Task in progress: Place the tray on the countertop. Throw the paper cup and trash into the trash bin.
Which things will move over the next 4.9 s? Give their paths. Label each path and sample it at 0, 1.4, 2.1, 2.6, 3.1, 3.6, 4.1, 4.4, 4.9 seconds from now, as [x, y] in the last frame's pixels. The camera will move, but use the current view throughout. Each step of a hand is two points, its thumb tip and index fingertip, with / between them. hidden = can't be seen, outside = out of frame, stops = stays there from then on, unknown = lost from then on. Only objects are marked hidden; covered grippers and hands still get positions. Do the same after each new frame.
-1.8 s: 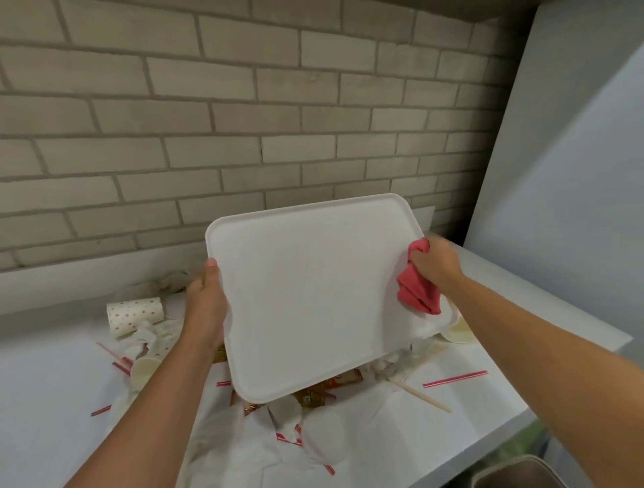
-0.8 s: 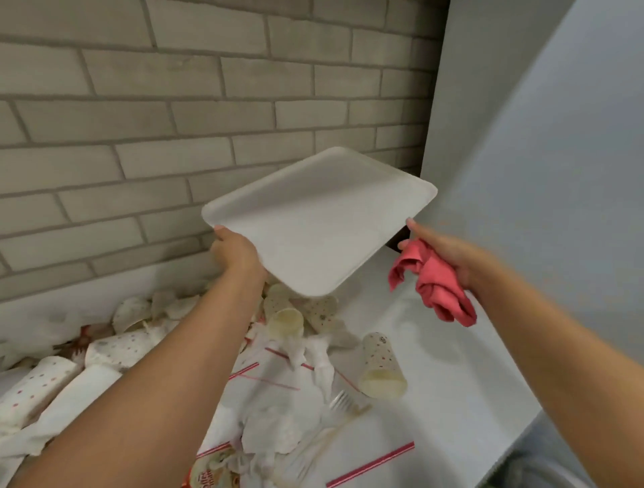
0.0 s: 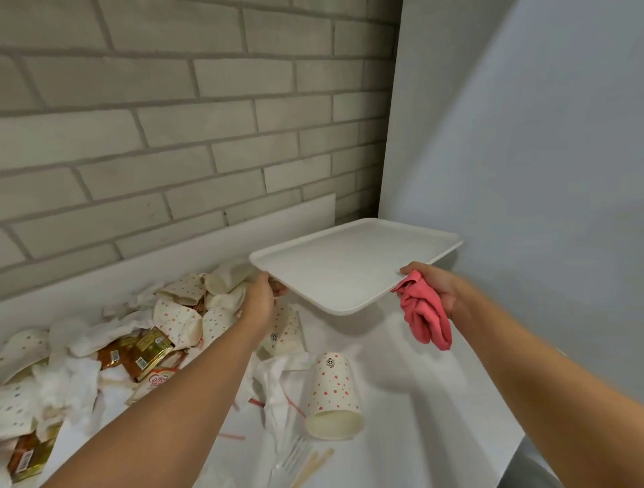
white plastic tray: [357, 260] [323, 268] [315, 269] stops
red cloth: [425, 310] [380, 309] [369, 311] [398, 311] [382, 315] [396, 326] stops
plain white paper cup: [229, 276] [229, 260] [217, 247] [223, 233] [250, 253] [268, 282] [308, 330] [425, 412] outside
polka-dot paper cup: [333, 396] [333, 396] [333, 396] [333, 396] [333, 396] [333, 396] [382, 384] outside outside
left hand: [268, 272]/[286, 278] [237, 263]/[217, 254] [226, 258]/[202, 255] [223, 242]/[212, 246] [241, 256]/[243, 256] [247, 290]/[259, 295] [275, 347]/[283, 358] [418, 478]/[407, 449] outside
right hand: [399, 271]/[399, 285] [350, 289]/[357, 297] [346, 288]/[348, 296] [368, 277]/[380, 272] [357, 324]/[366, 297] [304, 355]/[330, 327] [345, 378]/[368, 314] outside/[492, 444] outside

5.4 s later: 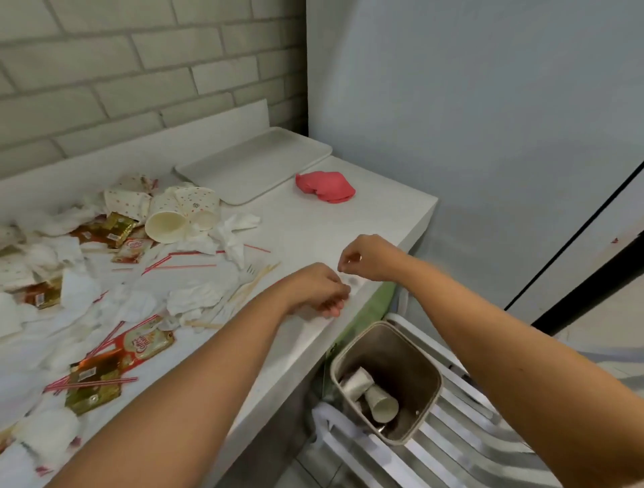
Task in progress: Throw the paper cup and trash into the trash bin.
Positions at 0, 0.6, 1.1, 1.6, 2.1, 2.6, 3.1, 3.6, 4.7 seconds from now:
red striped straw: [273, 301] [261, 307] [260, 304] [224, 266] [244, 288] [314, 262] [390, 274] [441, 365] hidden
plastic fork and wooden stirrers: [247, 284] [247, 284] [239, 292] [236, 294] [253, 304] [228, 247] [349, 229] [374, 370] hidden
left hand: [347, 290]/[347, 302] [222, 336]/[196, 333] [185, 338]/[177, 327] [205, 297]/[206, 304] [236, 318]/[226, 320] [222, 258]/[218, 281] [351, 238]/[360, 257] [378, 374]/[390, 374] [245, 285]/[249, 276]
right hand: [344, 265]/[339, 270] [276, 295]/[280, 297] [279, 299]/[267, 297] [250, 278]/[235, 275] [269, 294]/[267, 289] [276, 281]/[275, 277] [358, 255]/[360, 261] [425, 365]/[426, 372] [308, 286]/[302, 283]

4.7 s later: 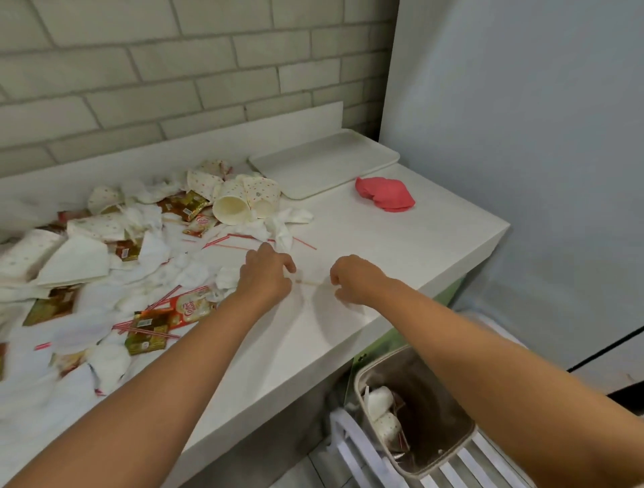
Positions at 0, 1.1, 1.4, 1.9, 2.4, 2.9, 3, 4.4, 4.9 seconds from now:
crumpled white napkin: [229, 279] [259, 229] [253, 229] [245, 221] [287, 206] [422, 318] [423, 358] [375, 408] [375, 408]
twisted white napkin: [284, 225] [284, 225] [284, 225] [274, 222] [304, 199] [446, 291] [446, 327] [399, 423] [399, 423]
left hand: [286, 276]/[292, 268] [257, 236]/[253, 224] [252, 234]/[245, 223] [242, 222]/[242, 215] [286, 206]/[283, 207] [445, 298]/[430, 286] [444, 347]/[444, 332] [288, 296]/[294, 296] [134, 314]/[136, 314]
right hand: [345, 290]/[340, 286] [338, 280]/[337, 279] [310, 233]/[302, 233] [275, 226]/[290, 219] [316, 184]/[322, 186] [436, 278]/[432, 279] [440, 323]/[434, 323] [301, 301]/[305, 304] [151, 369]/[149, 338]

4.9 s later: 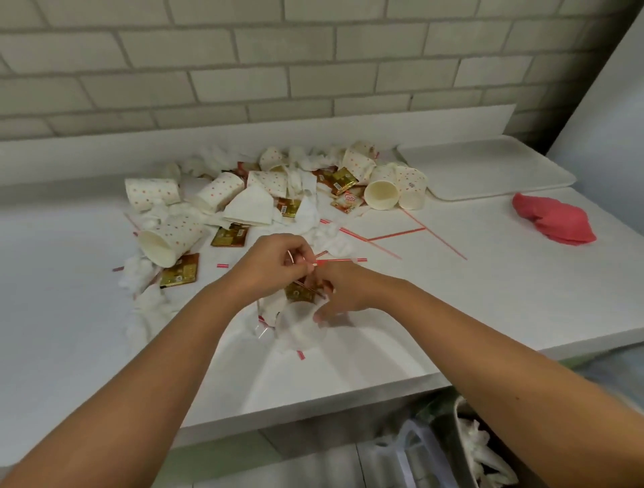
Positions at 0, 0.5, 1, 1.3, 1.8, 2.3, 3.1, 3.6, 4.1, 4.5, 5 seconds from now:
round translucent plastic lid: [300, 324] [309, 318] [324, 309] [308, 258] [241, 251] [196, 242] [245, 207] [385, 227] [561, 348] [548, 454] hidden
small crumpled white napkin: [270, 307] [272, 300] [288, 290] [272, 249] [208, 236] [161, 232] [210, 205] [356, 216] [537, 307] [555, 425] hidden
large thin white napkin: [225, 344] [225, 344] [225, 344] [225, 344] [225, 344] [200, 345] [336, 243] [462, 273] [617, 372] [594, 466] [481, 448]
long folded white napkin: hidden hidden hidden hidden hidden [159, 354] [294, 244] [384, 272] [368, 281] stops
left hand: [312, 266]/[316, 266] [249, 302]/[287, 281] [284, 295]/[290, 277] [278, 260]/[281, 249] [235, 244]/[230, 233] [183, 235]/[173, 225] [238, 200]/[225, 190] [381, 217]/[376, 206] [560, 325]/[564, 312] [561, 438]/[562, 438] [558, 446]/[530, 402]
right hand: [309, 316]/[307, 289] [305, 334]/[299, 295] [318, 297]/[315, 280] [311, 242]/[305, 237] [261, 237]/[266, 219] [208, 337]/[203, 316] [329, 213]/[311, 218] [478, 243]/[459, 237] [597, 329]/[596, 338] [602, 430]/[590, 427] [565, 416]/[565, 425]

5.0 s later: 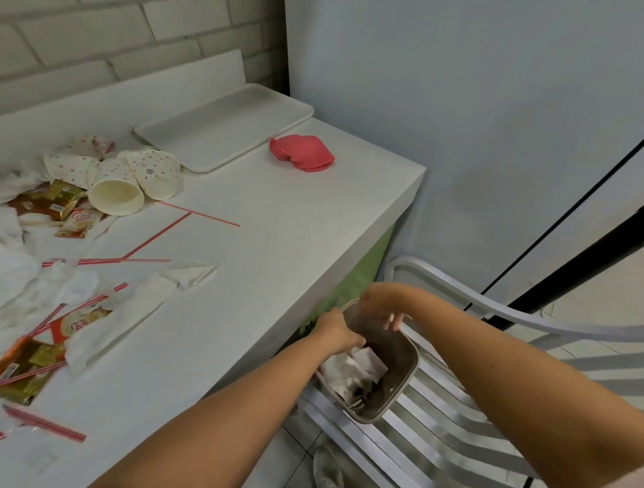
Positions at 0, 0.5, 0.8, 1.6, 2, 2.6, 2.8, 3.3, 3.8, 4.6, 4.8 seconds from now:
long folded white napkin: [136, 310] [136, 310] [166, 281] outside outside outside outside outside outside hidden hidden
red and gold sachets: [48, 350] [48, 350] [48, 350] [48, 350] [48, 350] [48, 350] [48, 350] [67, 335] [32, 363] [21, 297] [91, 253]
clear plastic fork: [30, 448] [30, 448] [30, 448] [30, 448] [26, 435] outside [3, 316] hidden hidden outside [20, 221]
left hand: [365, 340]/[343, 316] [239, 280]/[247, 278] [161, 297]/[141, 276] outside outside outside outside [30, 371]/[40, 364] outside outside [3, 325]/[22, 321]
right hand: [364, 312]/[370, 317] [262, 257]/[258, 264] [187, 276]/[176, 245] outside outside/[3, 373] outside [33, 324]/[38, 316] [78, 346]/[65, 302] [9, 391]/[34, 335] outside [54, 256]/[72, 237]

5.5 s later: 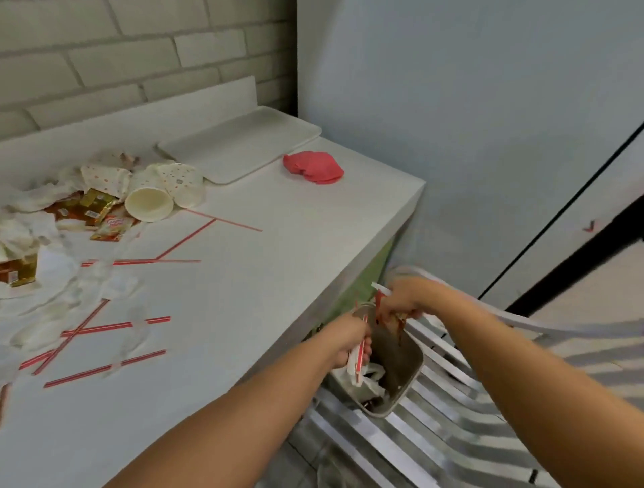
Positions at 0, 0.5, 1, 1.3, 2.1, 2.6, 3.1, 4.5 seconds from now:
red and gold sachets: [390, 317] [364, 392] [364, 392] [364, 392] hidden hidden hidden hidden
clear plastic fork: [382, 290] [417, 346] hidden hidden hidden hidden hidden hidden
red striped straws: [106, 368] [106, 368] [106, 368] [106, 368] [89, 361] [72, 357] [60, 365] [24, 343]
left hand: [364, 336]/[370, 338] [365, 322]/[356, 337] [360, 309]/[363, 315] [313, 269]/[316, 276] outside outside outside outside
right hand: [386, 317]/[393, 316] [392, 322]/[390, 327] [364, 319]/[370, 319] [325, 283]/[332, 283] [105, 361]/[114, 334] [123, 349]/[100, 347] [109, 340]/[101, 349] [69, 321]/[74, 322]

